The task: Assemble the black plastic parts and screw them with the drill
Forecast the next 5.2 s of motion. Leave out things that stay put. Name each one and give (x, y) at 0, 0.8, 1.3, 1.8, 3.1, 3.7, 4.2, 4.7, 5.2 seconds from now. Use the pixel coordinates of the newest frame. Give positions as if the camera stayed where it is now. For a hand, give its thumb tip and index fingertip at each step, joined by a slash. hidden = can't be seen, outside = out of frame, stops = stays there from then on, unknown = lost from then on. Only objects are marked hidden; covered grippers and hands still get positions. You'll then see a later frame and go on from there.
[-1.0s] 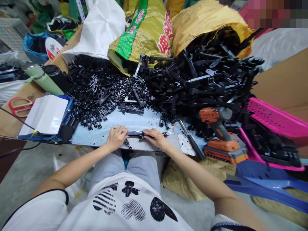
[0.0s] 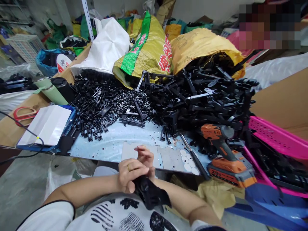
black plastic hinged bar: (148, 191) (131, 128) stops
black plastic hinged bar: hidden (129, 79) (112, 104) (134, 126) (132, 144) (138, 153) (133, 148) (127, 149) (133, 146)
short black plastic link: hidden hidden hidden hidden (125, 144) hidden hidden hidden (126, 154)
left hand: (133, 191)/(148, 172) (110, 110)/(108, 109) (108, 111)/(105, 110) (94, 106)/(90, 105) (128, 145)/(126, 139) (136, 154)/(144, 153) (136, 149)/(139, 145) (141, 159)/(139, 146) (137, 125)/(137, 121)
right hand: (143, 164)/(131, 153) (130, 82)/(131, 83) (117, 93)/(119, 94) (128, 127)/(131, 124) (134, 145)/(134, 135) (184, 84)/(184, 85) (147, 160)/(150, 156) (143, 157)/(146, 155) (147, 156)/(150, 152)

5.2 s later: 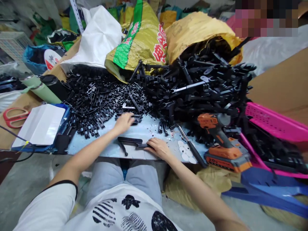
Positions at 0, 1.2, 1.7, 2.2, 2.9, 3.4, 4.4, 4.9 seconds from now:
black plastic hinged bar: (130, 140) (133, 140) (131, 139) (137, 140) (143, 165) (131, 126) (128, 129) (128, 129)
left hand: (132, 120)/(132, 115) (120, 136)/(120, 139) (119, 139)/(122, 137) (137, 143)/(134, 137) (134, 167)/(141, 148) (132, 125)/(130, 115) (111, 106)/(109, 101) (100, 127)/(101, 120)
right hand: (145, 149)/(147, 145) (143, 132)/(145, 133) (142, 140)/(140, 139) (143, 146)/(150, 142) (136, 136)/(132, 127) (115, 86)/(113, 84) (132, 31)/(133, 45) unknown

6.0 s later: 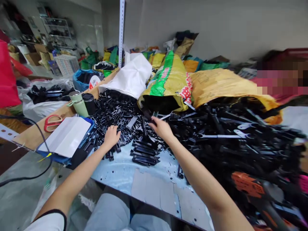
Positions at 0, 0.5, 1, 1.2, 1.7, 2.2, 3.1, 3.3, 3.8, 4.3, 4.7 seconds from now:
black plastic hinged bar: (148, 117) (151, 178) (166, 179) (160, 184) (159, 189) (156, 189) (150, 178) (142, 180) (143, 183) (141, 180) (134, 178)
short black plastic link: hidden hidden (138, 160) (148, 170) (141, 174) (147, 176) (147, 173) hidden hidden hidden hidden
left hand: (119, 130)/(117, 126) (118, 118)/(114, 116) (146, 169)/(141, 165) (153, 179)/(150, 171) (149, 185)/(145, 175) (148, 179)/(149, 172) (148, 179)/(152, 170) (133, 176)/(132, 165) (140, 183)/(147, 181) (145, 185)/(148, 181) (152, 205)/(150, 182)
right hand: (150, 123)/(151, 117) (148, 187)/(152, 171) (175, 173)/(164, 169) (170, 175)/(160, 172) (154, 205)/(146, 199) (158, 180)/(154, 169) (149, 182)/(149, 167) (142, 169)/(141, 157) (162, 115)/(160, 114) (162, 201)/(162, 195) (158, 202)/(160, 197)

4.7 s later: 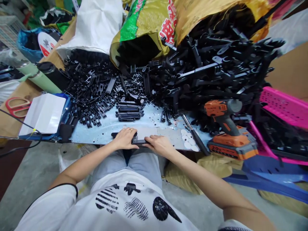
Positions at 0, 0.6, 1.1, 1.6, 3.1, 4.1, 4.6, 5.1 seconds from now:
black plastic hinged bar: (124, 135) (124, 135) (124, 135) (131, 131) (132, 131) (137, 134) (149, 169) (131, 125)
black plastic forked arm: (140, 142) (139, 138) (140, 139) (145, 135) (145, 135) (145, 138) hidden hidden
left hand: (140, 148)/(137, 133) (137, 142)/(135, 130) (138, 143)/(135, 134) (112, 108)/(115, 104) (116, 128)/(119, 129) (137, 133)/(130, 132) (132, 172)/(147, 156) (145, 127)/(136, 111)
right hand: (144, 144)/(147, 141) (145, 140)/(147, 137) (146, 140)/(147, 137) (150, 136)/(148, 133) (140, 127)/(145, 126) (144, 140)/(153, 138) (155, 151)/(136, 139) (127, 102)/(127, 100)

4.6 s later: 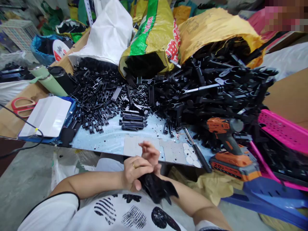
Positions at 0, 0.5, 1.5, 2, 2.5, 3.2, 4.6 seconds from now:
black plastic hinged bar: (154, 186) (134, 134) (131, 132) stops
black plastic hinged bar: hidden hidden hidden (117, 95) (113, 92) (149, 145) (141, 138)
short black plastic link: hidden hidden hidden hidden (118, 128) hidden (134, 137)
left hand: (139, 190)/(153, 172) (148, 138)/(139, 121) (117, 105)/(117, 105) (102, 87)/(103, 86) (116, 129)/(118, 125) (132, 150)/(133, 138) (136, 140)/(138, 133)
right hand: (160, 167)/(140, 151) (131, 111)/(131, 109) (113, 96)/(109, 94) (121, 100)/(121, 95) (115, 97)/(114, 87) (154, 150)/(159, 140) (139, 144)/(137, 131)

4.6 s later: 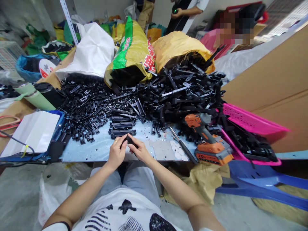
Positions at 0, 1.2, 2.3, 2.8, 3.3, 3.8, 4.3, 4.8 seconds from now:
black plastic hinged bar: (131, 141) (124, 148) (135, 149) (135, 149) (135, 149) (135, 149) (131, 148) (131, 148)
short black plastic link: (124, 140) hidden hidden (124, 155) stops
black plastic forked arm: hidden (134, 156) (148, 154) (149, 154) (149, 154) (149, 154) (149, 154) (142, 154)
left hand: (125, 142)/(127, 135) (132, 151)/(131, 144) (155, 131)/(155, 129) (145, 133)/(145, 130) (99, 115)/(98, 114) (103, 109)/(104, 109) (116, 141)/(119, 142) (123, 144)/(124, 145)
right hand: (128, 145)/(126, 134) (138, 158)/(141, 155) (153, 153)/(153, 149) (150, 129)/(148, 126) (130, 100)/(129, 101) (131, 105)/(130, 104) (146, 146)/(144, 147) (143, 149)/(141, 148)

